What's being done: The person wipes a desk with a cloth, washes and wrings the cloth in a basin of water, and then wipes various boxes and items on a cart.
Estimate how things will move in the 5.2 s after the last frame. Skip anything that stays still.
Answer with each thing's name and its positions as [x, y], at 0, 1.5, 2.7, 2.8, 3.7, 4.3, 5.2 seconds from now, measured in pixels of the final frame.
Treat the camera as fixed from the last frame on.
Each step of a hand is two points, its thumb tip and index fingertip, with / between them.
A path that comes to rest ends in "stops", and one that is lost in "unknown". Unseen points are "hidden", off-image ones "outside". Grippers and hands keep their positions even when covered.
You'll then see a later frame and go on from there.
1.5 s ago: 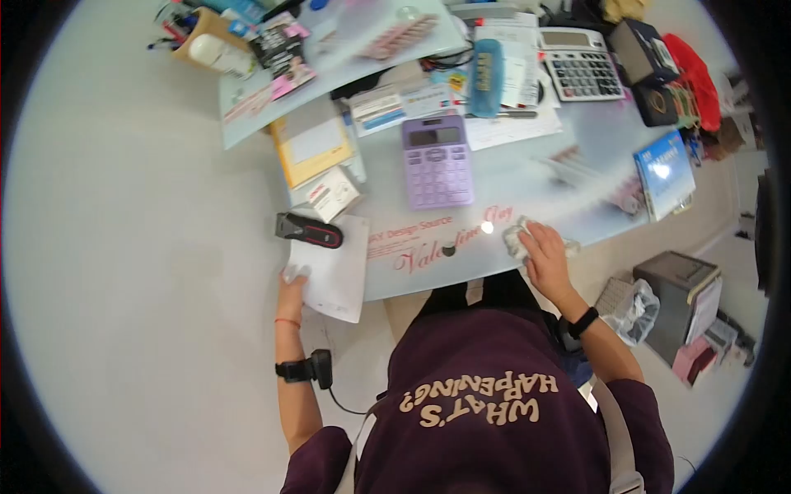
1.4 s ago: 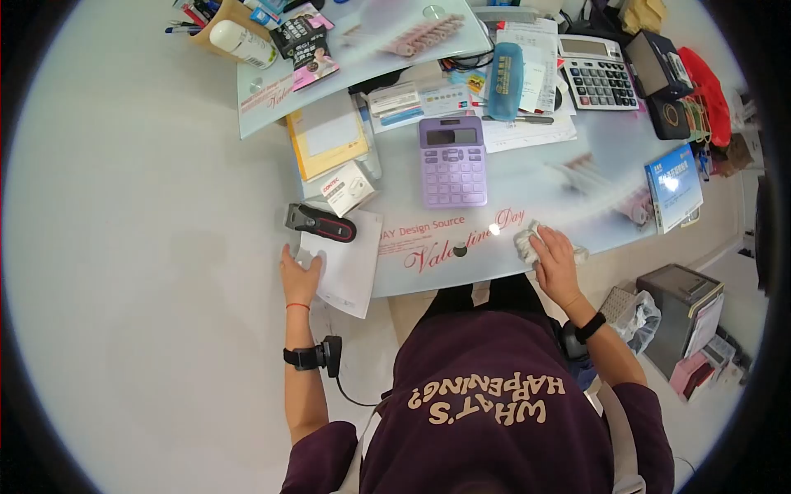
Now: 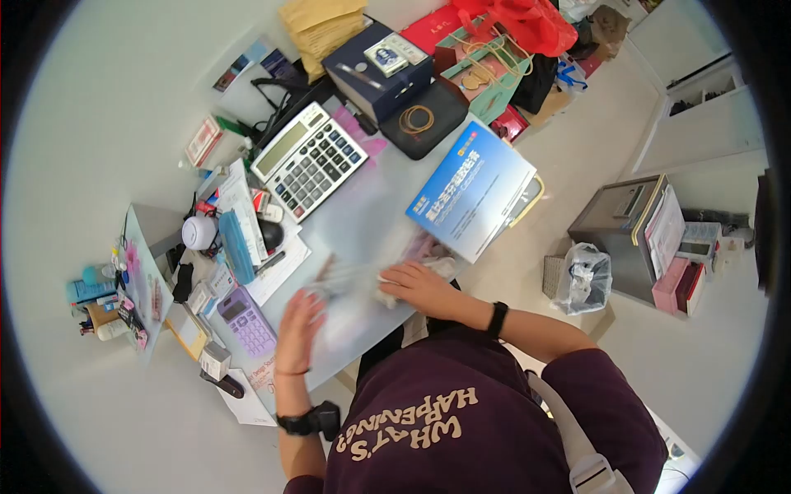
grey-white wiping cloth: [388, 293] [351, 271] [444, 165] [495, 150] [489, 152] [507, 79] [480, 65]
blue and white medicine box: [472, 190] [261, 291] [330, 290] [340, 281] [370, 223] [407, 153] [407, 153]
black zip pouch with rubber bands: [424, 119] [424, 119] [424, 119] [424, 119] [424, 119] [424, 119] [440, 151]
left hand: [303, 306]/[301, 294] [258, 342]/[270, 319] [307, 332]/[308, 316] [314, 321]/[315, 306] [350, 270]/[317, 259] [397, 164]/[358, 175] [449, 140]/[428, 143]
right hand: [407, 294]/[384, 284] [339, 306]/[319, 304] [463, 181]/[456, 158] [501, 166]/[499, 144] [498, 175]/[494, 154] [492, 112]/[481, 106] [474, 119]/[462, 96]

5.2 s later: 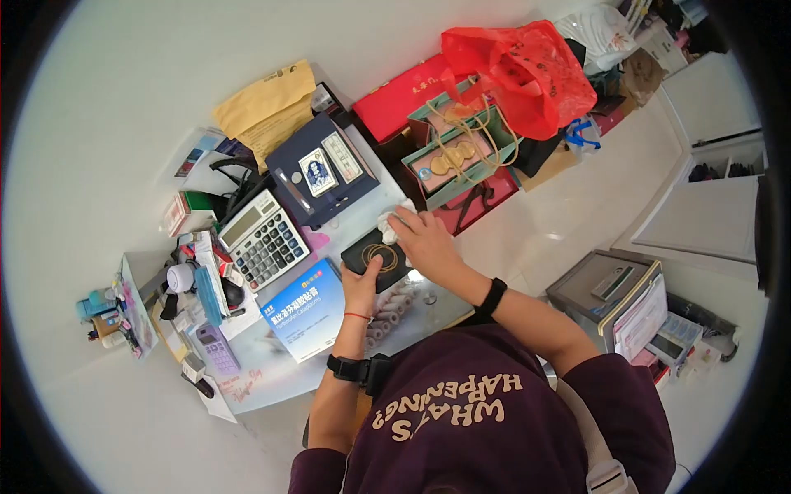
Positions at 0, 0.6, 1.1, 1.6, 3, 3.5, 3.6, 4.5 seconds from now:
grey-white wiping cloth: [393, 222] [406, 246] [342, 264] [381, 284] [381, 266] [381, 266] [378, 261] [385, 208]
black zip pouch with rubber bands: [376, 258] [346, 306] [295, 322] [298, 318] [294, 321] [300, 319] [299, 319] [320, 299]
small rubber band: hidden hidden hidden [362, 246] [308, 324] hidden hidden hidden
left hand: [380, 257]/[364, 251] [334, 316]/[321, 299] [288, 336]/[278, 330] [290, 332]/[278, 326] [284, 334]/[270, 335] [272, 335]/[289, 337] [271, 334]/[291, 335] [294, 320]/[305, 309]
right hand: [407, 243]/[396, 219] [424, 253]/[419, 227] [371, 270]/[356, 261] [409, 281]/[396, 266] [312, 318]/[309, 313] [369, 261]/[358, 239] [404, 268]/[386, 246] [401, 221]/[399, 195]

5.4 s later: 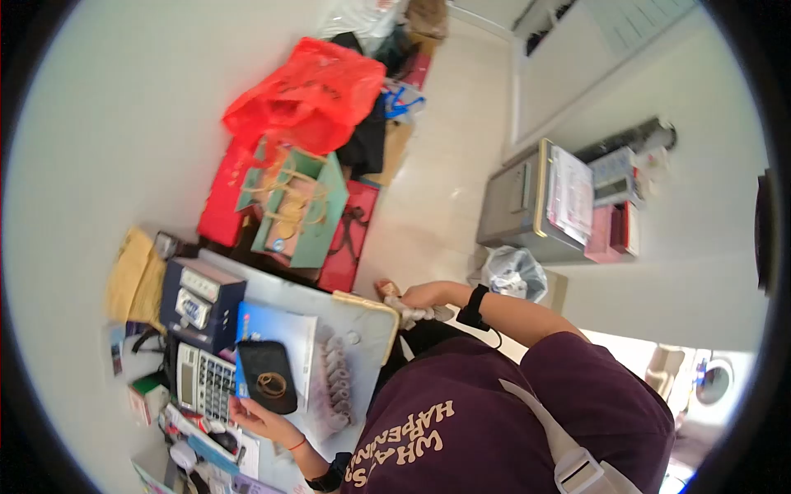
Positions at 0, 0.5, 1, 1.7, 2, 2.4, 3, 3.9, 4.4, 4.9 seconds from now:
grey-white wiping cloth: [410, 311] [460, 275] [568, 198] [552, 249] [538, 220] [584, 224] [661, 235] [655, 232] [657, 210] [648, 264]
left hand: [243, 400]/[233, 397] [362, 324]/[350, 313] [525, 234]/[519, 242] [505, 207]/[495, 202] [523, 164]/[514, 168] [526, 133]/[518, 137] [610, 195]/[608, 188] [627, 211]/[622, 214] stops
right hand: [391, 302]/[406, 315] [440, 277]/[442, 288] [533, 201]/[520, 206] [539, 249]/[540, 252] [514, 228]/[507, 227] [567, 236]/[568, 241] [645, 244]/[649, 249] [637, 250]/[642, 250] [639, 223]/[643, 223] [630, 278]/[634, 282]

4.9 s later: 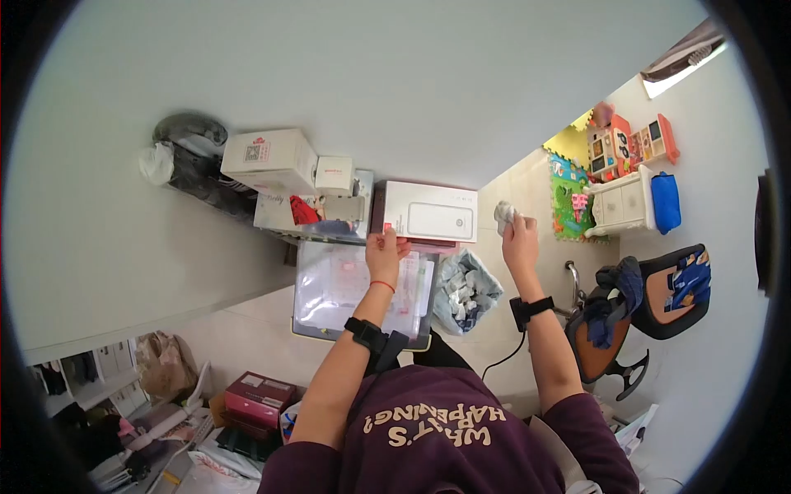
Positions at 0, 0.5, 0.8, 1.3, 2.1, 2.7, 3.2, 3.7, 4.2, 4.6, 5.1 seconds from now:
grey-white wiping cloth: [504, 216] [394, 191] [392, 215] [436, 249] [411, 231] [387, 208] [505, 228] [406, 231] [489, 227] [501, 231] [495, 221]
left hand: [389, 227]/[390, 235] [390, 228]/[388, 233] [378, 225]/[391, 232] [389, 223]/[392, 231] [392, 244]/[392, 243] [391, 240]/[390, 243] [389, 238]/[388, 244] [381, 240]/[386, 241] [384, 241]/[388, 243] [394, 241]/[399, 247] [420, 240]/[416, 239]
right hand: [507, 226]/[513, 214] [408, 203]/[399, 181] [408, 226]/[389, 209] [455, 255]/[436, 247] [425, 211]/[430, 198] [397, 225]/[392, 200] [505, 234]/[510, 216] [410, 253]/[403, 234] [487, 247]/[482, 231] [502, 249]/[500, 231] [497, 244]/[487, 226]

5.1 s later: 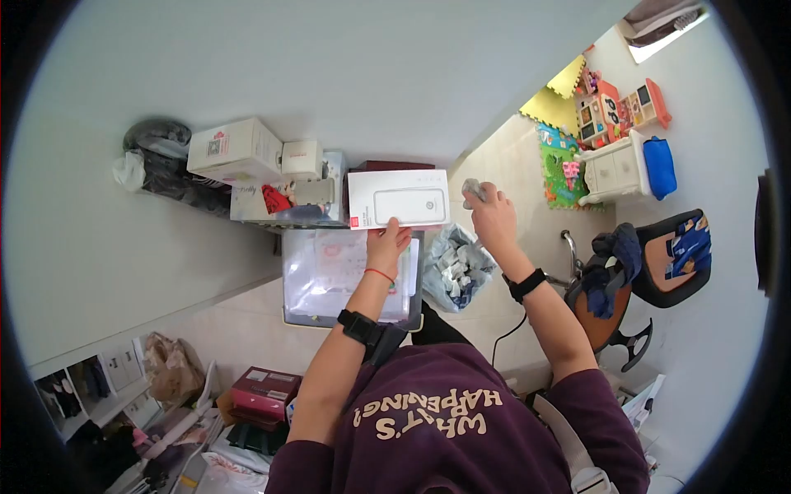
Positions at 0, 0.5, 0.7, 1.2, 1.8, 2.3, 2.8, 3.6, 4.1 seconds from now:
grey-white wiping cloth: [473, 191] [482, 188] [423, 215] [457, 216] [490, 276] [507, 317] [500, 352] [564, 366] [611, 316]
flat white box with red edges: [398, 199] [414, 235] [419, 259] [429, 273] [410, 201] [401, 186] stops
left hand: [396, 217]/[394, 216] [406, 246]/[394, 231] [417, 256]/[404, 242] [424, 274]/[409, 260] [401, 220]/[390, 211] [388, 211]/[366, 212] [379, 293]/[380, 294] [524, 301]/[516, 299] [558, 266]/[548, 265]
right hand: [477, 215]/[465, 197] [485, 210]/[473, 190] [442, 233]/[422, 207] [464, 239]/[452, 216] [495, 277]/[489, 263] [509, 303]/[505, 294] [509, 340]/[506, 331] [573, 359]/[572, 347] [620, 309]/[615, 298]

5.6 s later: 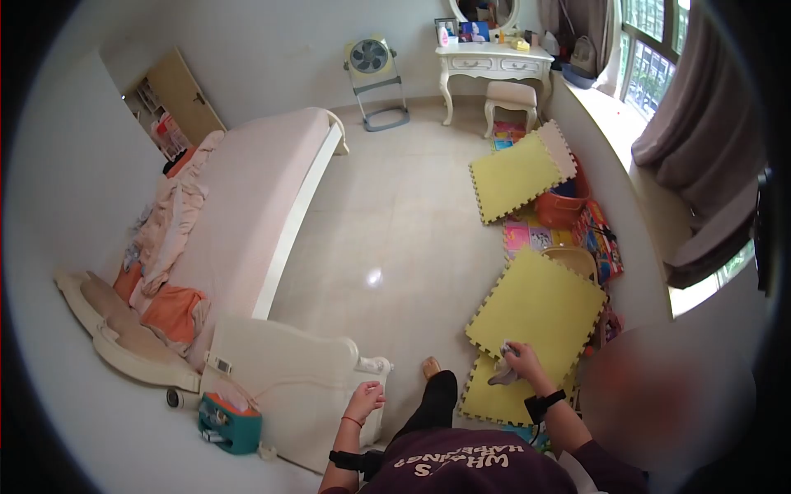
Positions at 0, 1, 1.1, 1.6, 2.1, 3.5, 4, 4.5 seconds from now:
grey-white wiping cloth: [504, 367] [477, 158] [463, 142] [501, 169] [505, 102] [580, 79] [578, 83] [579, 76]
left hand: [380, 385]/[378, 383] [385, 154]/[384, 159] [387, 145]/[385, 150] [413, 83]/[412, 86] [450, 67]/[449, 71] [570, 66]/[572, 66] [572, 78]/[571, 81] [580, 72]/[580, 76]
right hand: [510, 355]/[513, 346] [476, 150]/[480, 154] [465, 135]/[467, 140] [504, 164]/[507, 170] [509, 98]/[510, 103] [578, 80]/[582, 79] [581, 85]/[583, 85] [575, 76]/[584, 80]

